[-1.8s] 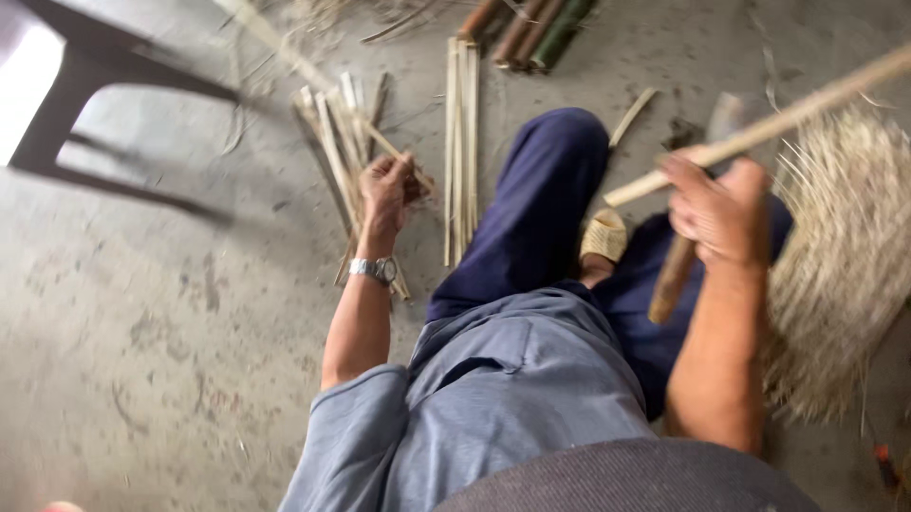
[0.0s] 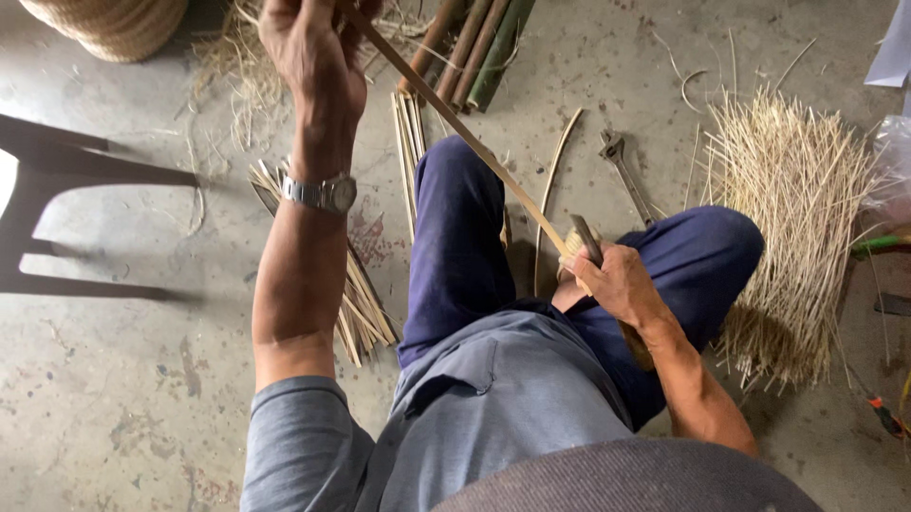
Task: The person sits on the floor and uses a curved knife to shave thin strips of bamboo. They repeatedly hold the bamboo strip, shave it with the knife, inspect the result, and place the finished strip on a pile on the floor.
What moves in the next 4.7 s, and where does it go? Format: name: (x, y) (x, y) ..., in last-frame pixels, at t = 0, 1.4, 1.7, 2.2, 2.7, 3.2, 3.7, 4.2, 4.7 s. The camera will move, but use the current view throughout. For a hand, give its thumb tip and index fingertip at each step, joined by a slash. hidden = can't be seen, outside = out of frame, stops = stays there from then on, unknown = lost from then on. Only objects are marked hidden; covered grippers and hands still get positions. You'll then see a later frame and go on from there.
wooden-handled knife: (612, 292) (621, 311) (642, 306) (656, 307) (686, 307) (688, 292) (653, 271) (688, 266) (626, 231)
long pale bamboo strip: (441, 111) outside (540, 117) (592, 270) (564, 233) (582, 245) (594, 237) (563, 201) (571, 203)
left hand: outside outside (534, 106)/(549, 103) (583, 270)/(594, 260) (600, 285)/(618, 263) (584, 252)/(596, 227) (584, 244)/(595, 221) (550, 188)/(560, 192) (569, 195)/(576, 194)
right hand: (567, 263)/(578, 272) (601, 267)/(597, 282) (654, 258)/(633, 262) (653, 306)/(630, 282) (631, 292)/(633, 292) (640, 264)/(640, 271) (614, 242)/(629, 247) (690, 225)/(676, 234) (589, 212)/(587, 207)

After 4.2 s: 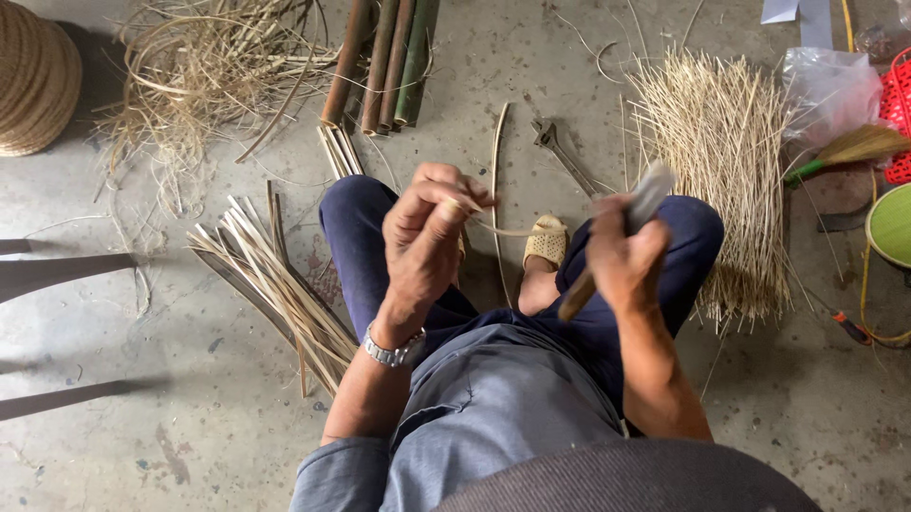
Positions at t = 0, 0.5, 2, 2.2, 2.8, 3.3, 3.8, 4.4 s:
wooden-handled knife: (615, 242) (543, 227) (565, 327) (565, 329) (562, 333) (560, 335) (560, 350) (564, 348)
long pale bamboo strip: (470, 216) (482, 214) (532, 314) (532, 316) (532, 320) (532, 324) (535, 334) (545, 337)
left hand: (454, 206)/(464, 208) (474, 209)/(480, 206) (532, 325)/(537, 300) (531, 329)/(538, 305) (531, 332)/(537, 304) (528, 335)/(536, 308) (528, 348)/(537, 325) (539, 351)/(545, 325)
right hand: (608, 203)/(597, 214) (504, 216)/(501, 213) (560, 338)/(553, 306) (560, 342)/(552, 310) (560, 347)/(548, 310) (558, 346)/(546, 309) (550, 352)/(546, 327) (552, 355)/(555, 333)

